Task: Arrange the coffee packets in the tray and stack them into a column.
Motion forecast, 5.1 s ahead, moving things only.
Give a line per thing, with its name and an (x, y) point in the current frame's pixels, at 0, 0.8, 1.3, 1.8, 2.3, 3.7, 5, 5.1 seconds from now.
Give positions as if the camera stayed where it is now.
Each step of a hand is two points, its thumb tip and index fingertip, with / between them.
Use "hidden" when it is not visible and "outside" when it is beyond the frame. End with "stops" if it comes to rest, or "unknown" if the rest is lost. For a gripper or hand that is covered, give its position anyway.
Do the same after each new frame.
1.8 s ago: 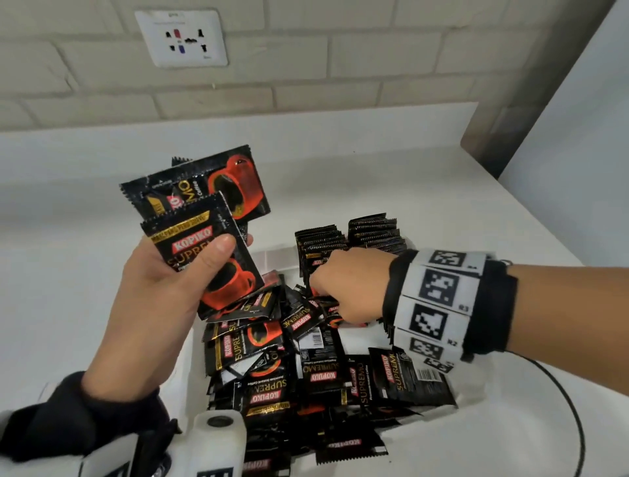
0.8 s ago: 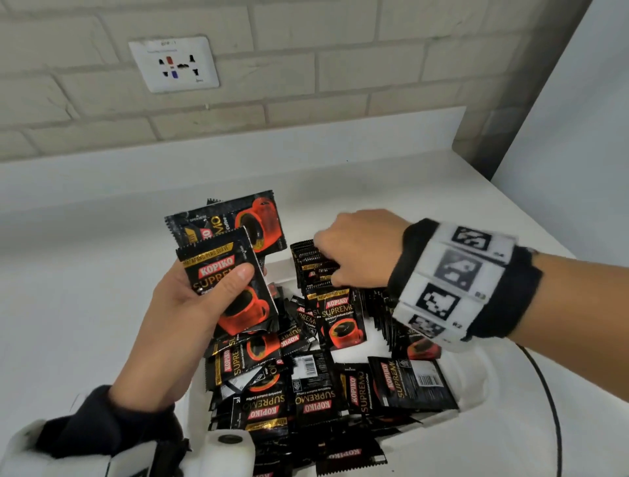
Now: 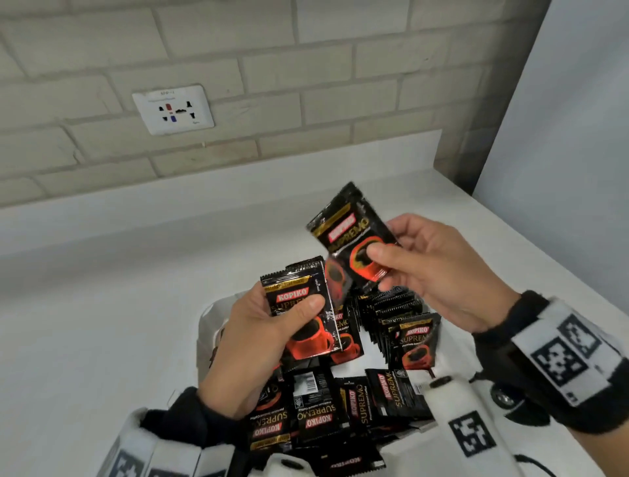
small bunch of black Kopiko coffee packets: (302, 312) (323, 298) (342, 292) (383, 270) (392, 286) (346, 308) (335, 340) (334, 339)
left hand: (322, 304)/(318, 280) (323, 286)/(325, 269) (350, 290)/(345, 274) (359, 384)/(368, 347) (357, 408)/(357, 345) (346, 377)/(332, 253) (313, 309)/(286, 267) (320, 319)/(292, 272)
right hand: (364, 254)/(368, 242) (333, 316)/(339, 278) (338, 278)/(310, 247) (383, 261)/(380, 247) (393, 280)/(393, 267) (355, 296)/(358, 274) (341, 324)/(329, 323) (334, 326)/(321, 316)

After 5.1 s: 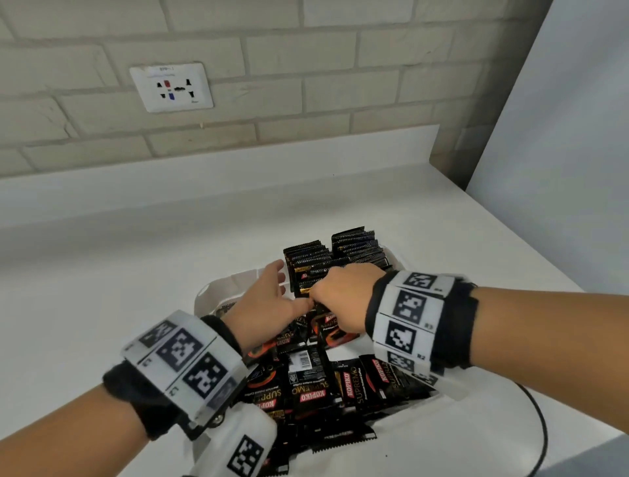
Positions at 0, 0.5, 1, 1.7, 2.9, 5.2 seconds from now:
small bunch of black Kopiko coffee packets: (329, 322) (322, 307) (326, 316) stops
left hand: (316, 300)/(289, 255) (331, 318)/(315, 256) (336, 320)/(284, 240) (333, 320)/(291, 234) (323, 316)/(292, 236) unknown
right hand: (330, 308)/(317, 299) (328, 303)/(312, 280) (343, 244)/(337, 237) (332, 247)/(335, 257) (339, 252)/(323, 252) unknown

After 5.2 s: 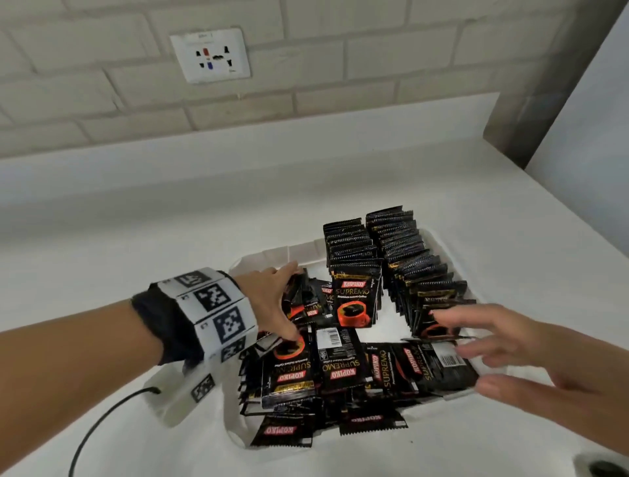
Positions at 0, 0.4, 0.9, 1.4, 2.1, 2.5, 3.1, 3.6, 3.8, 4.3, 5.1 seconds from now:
thick bunch of black Kopiko coffee packets: hidden hidden hidden (429, 221) (375, 294) (351, 273) (360, 310) (326, 288) (340, 273) (344, 273) (276, 265)

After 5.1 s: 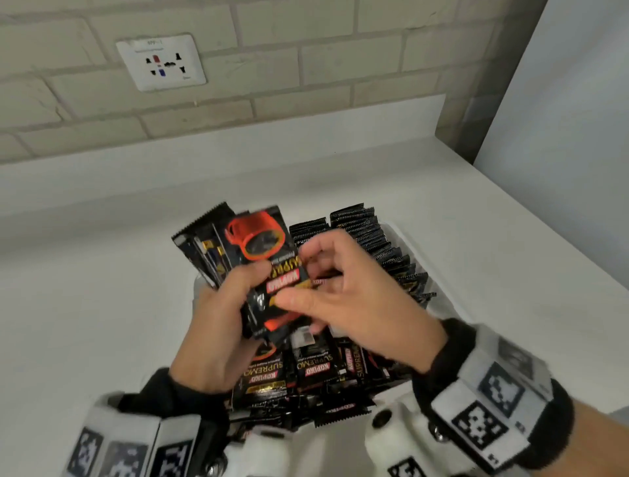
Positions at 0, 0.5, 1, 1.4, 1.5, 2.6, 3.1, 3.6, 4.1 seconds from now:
thick bunch of black Kopiko coffee packets: (241, 268) (233, 262) (210, 292) (221, 302) (225, 300) (269, 300) (253, 297) (249, 304) (247, 293)
black Kopiko coffee packet: (270, 258) (330, 192) (340, 288) (335, 298) (334, 297) hidden (339, 307) (339, 307) hidden
black Kopiko coffee packet: hidden hidden hidden hidden hidden (330, 278) (329, 271) (334, 294) (335, 299)
left hand: (273, 270)/(286, 249) (260, 248)/(272, 236) (236, 283)/(250, 274) (254, 291)/(260, 291) (256, 291)/(262, 293) (297, 291)/(311, 290) (268, 287)/(283, 273) (266, 299)/(283, 280) (269, 292)/(275, 270)
right hand: (273, 292)/(293, 250) (346, 210)/(352, 200) (337, 273)/(337, 256) (340, 270)/(318, 284) (340, 271)/(318, 282) (326, 253)/(311, 231) (337, 266)/(330, 244) (339, 268)/(332, 278) (309, 248)/(313, 232)

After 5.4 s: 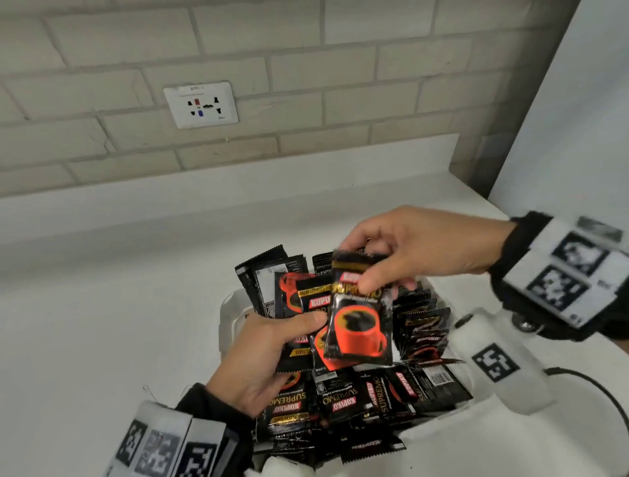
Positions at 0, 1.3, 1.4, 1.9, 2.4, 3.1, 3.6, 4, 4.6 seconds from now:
thick bunch of black Kopiko coffee packets: (280, 305) (249, 299) (247, 298) (259, 299) (248, 285) (242, 298) (262, 302) (294, 300) (323, 302)
black Kopiko coffee packet: (360, 308) (362, 337) (362, 337) (369, 339) (369, 347) (369, 347) (369, 347) hidden hidden
black Kopiko coffee packet: hidden hidden hidden hidden (304, 284) (373, 323) (361, 337) (365, 337) hidden
left hand: (331, 324)/(342, 306) (286, 299)/(297, 287) (286, 300)/(294, 287) (281, 290)/(294, 278) (292, 282)/(296, 264) (251, 284)/(275, 274) (276, 284)/(288, 281) (312, 297)/(319, 292) (346, 317)/(354, 306)
right hand: (352, 294)/(334, 266) (352, 313)/(346, 304) (346, 309)/(341, 300) (348, 321)/(348, 291) (305, 308)/(318, 302) (364, 314)/(364, 302) (349, 318)/(333, 306) (335, 290)/(345, 282) (377, 310)/(364, 309)

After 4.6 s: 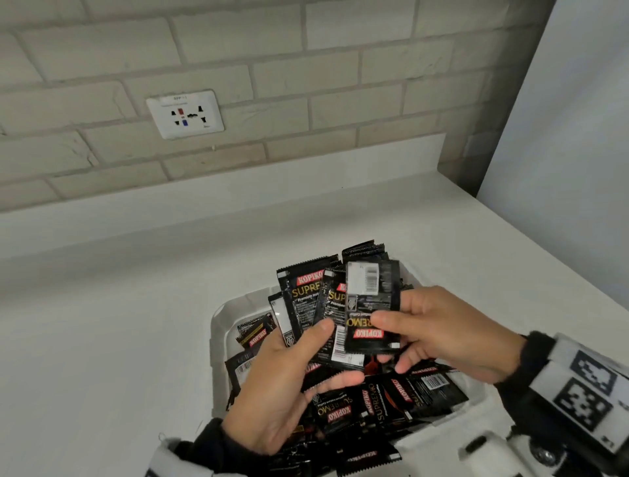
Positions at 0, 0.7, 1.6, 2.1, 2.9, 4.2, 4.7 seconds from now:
thick bunch of black Kopiko coffee packets: (313, 313) (312, 314) (302, 308) (298, 307) (307, 316) (148, 289) (183, 291)
black Kopiko coffee packet: (372, 306) (390, 281) (376, 320) (364, 326) (379, 342) (275, 297) (274, 297)
left hand: (336, 327)/(344, 315) (332, 326)/(333, 307) (336, 324)/(335, 314) (327, 324)/(339, 316) (360, 360)/(356, 340) (181, 283)/(188, 264) (204, 284)/(216, 278)
right hand: (368, 318)/(355, 317) (396, 288)/(395, 269) (378, 301)/(357, 266) (358, 302)/(358, 293) (398, 292)/(381, 302) (264, 274)/(266, 270) (260, 261)/(270, 260)

